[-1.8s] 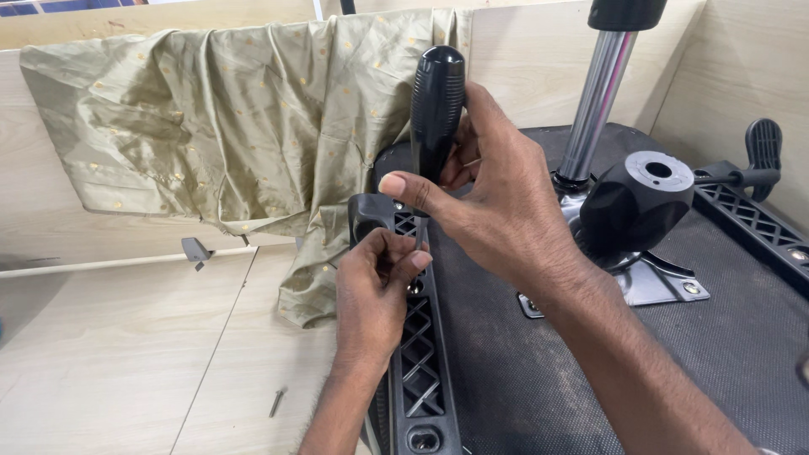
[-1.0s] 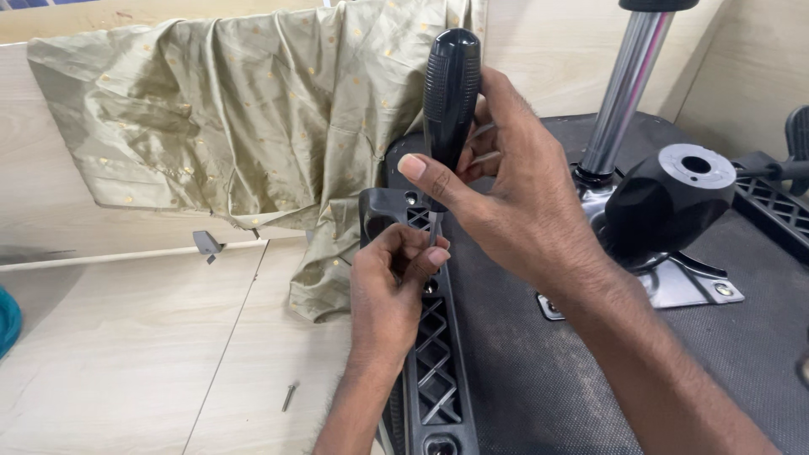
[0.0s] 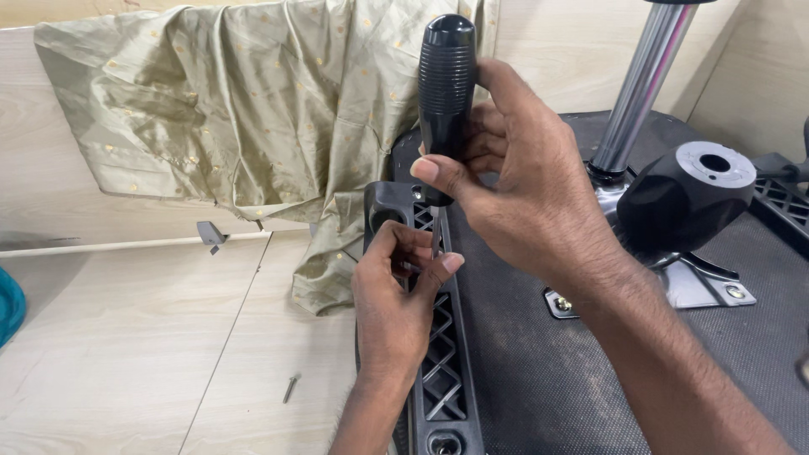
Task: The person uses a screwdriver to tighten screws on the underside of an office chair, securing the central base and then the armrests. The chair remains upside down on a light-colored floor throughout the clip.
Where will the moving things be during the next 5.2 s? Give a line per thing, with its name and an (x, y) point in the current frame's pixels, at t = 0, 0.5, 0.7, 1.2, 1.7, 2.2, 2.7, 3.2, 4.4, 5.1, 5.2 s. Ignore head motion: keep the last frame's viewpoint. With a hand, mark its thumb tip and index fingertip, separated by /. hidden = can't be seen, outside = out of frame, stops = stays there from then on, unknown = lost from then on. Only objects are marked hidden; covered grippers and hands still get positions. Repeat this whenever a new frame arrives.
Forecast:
black-handled screwdriver: (444, 129) (456, 129) (455, 127) (458, 127) (445, 129) (467, 132) (448, 127) (448, 128) (557, 165) (582, 179) (589, 177)
left hand: (465, 251)/(437, 253) (452, 236)/(448, 248) (454, 237)/(446, 248) (467, 252)/(436, 264) (448, 238)/(450, 237) (464, 249)/(438, 257) (448, 244)/(447, 237) (462, 249)/(435, 249) (430, 266)/(422, 249) (435, 262)/(429, 272) (435, 264)/(428, 272)
right hand: (424, 162)/(454, 81) (415, 161)/(462, 92) (431, 166)/(460, 127) (422, 168)/(462, 138) (438, 163)/(450, 78) (412, 178)/(457, 139) (420, 169)/(463, 102) (442, 159)/(466, 76) (538, 179)/(608, 131) (572, 173)/(619, 153) (575, 171)/(624, 150)

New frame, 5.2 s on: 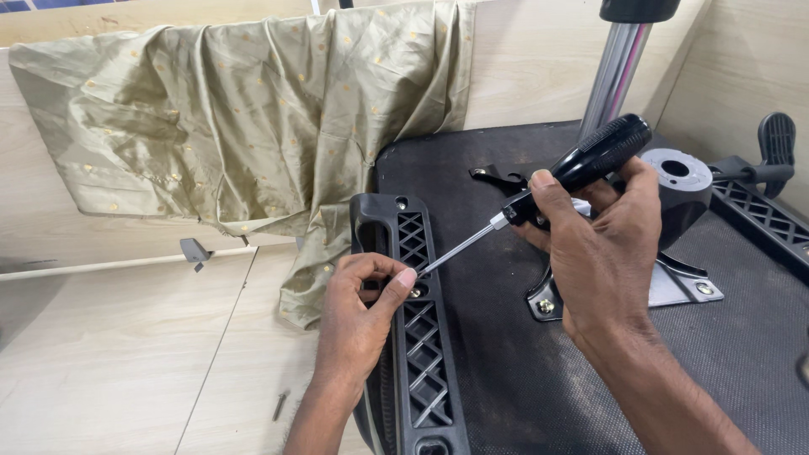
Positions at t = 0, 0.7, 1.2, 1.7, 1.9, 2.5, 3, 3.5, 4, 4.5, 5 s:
black-handled screwdriver: (556, 185) (528, 192) (580, 263) (596, 264) (580, 260) (577, 268) (581, 281) (568, 260) (531, 259) (496, 269) (504, 260)
metal screw: (416, 291) (413, 289) (419, 286) (422, 289) (419, 291) (419, 290) (369, 313) (326, 333) (288, 350) (253, 433) (278, 404)
left hand: (416, 273)/(410, 281) (415, 283)/(411, 277) (417, 283)/(413, 279) (418, 279)/(411, 282) (417, 279)/(412, 282) (418, 283)/(411, 280) (433, 276)/(414, 275) (398, 253)/(390, 268) (285, 347)/(283, 351) (272, 431)/(259, 428) (286, 405)/(274, 405)
right hand: (543, 180)/(588, 158) (506, 201)/(583, 164) (566, 247)/(654, 236) (584, 245)/(680, 239) (567, 251)/(662, 230) (570, 254)/(652, 248) (577, 265)/(652, 276) (569, 242)/(651, 250) (525, 247)/(614, 232) (486, 261)/(570, 231) (495, 251)/(576, 226)

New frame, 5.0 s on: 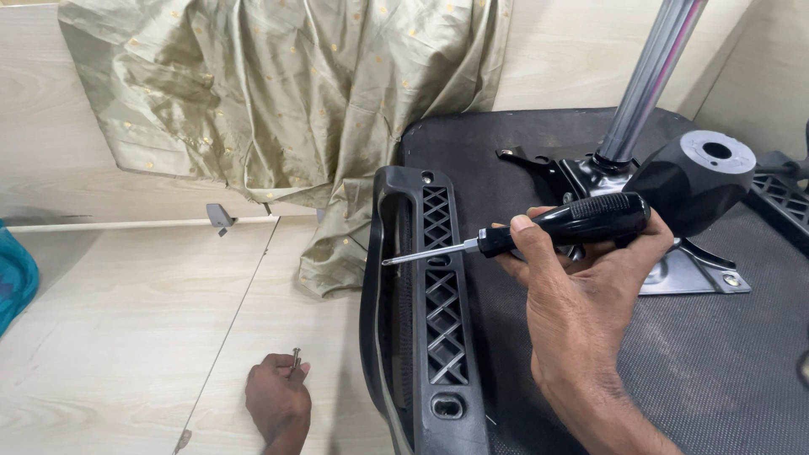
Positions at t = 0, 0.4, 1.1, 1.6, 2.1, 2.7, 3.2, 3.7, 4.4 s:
black-handled screwdriver: (531, 231) (537, 218) (515, 61) (470, 54) (453, 64) (459, 65) (443, 63) (426, 66) (437, 67)
left hand: (304, 367)/(293, 365) (313, 363)/(287, 361) (327, 302)/(302, 308) (409, 162)/(429, 191) (408, 165)/(407, 206) (405, 167)/(400, 212) (403, 165)/(400, 210) (402, 166)/(401, 210) (403, 167)/(400, 201)
right hand: (523, 221)/(607, 200) (529, 206)/(616, 181) (490, 71)/outside (445, 58)/outside (432, 74)/outside (437, 81)/outside (405, 49)/outside (406, 62)/outside outside

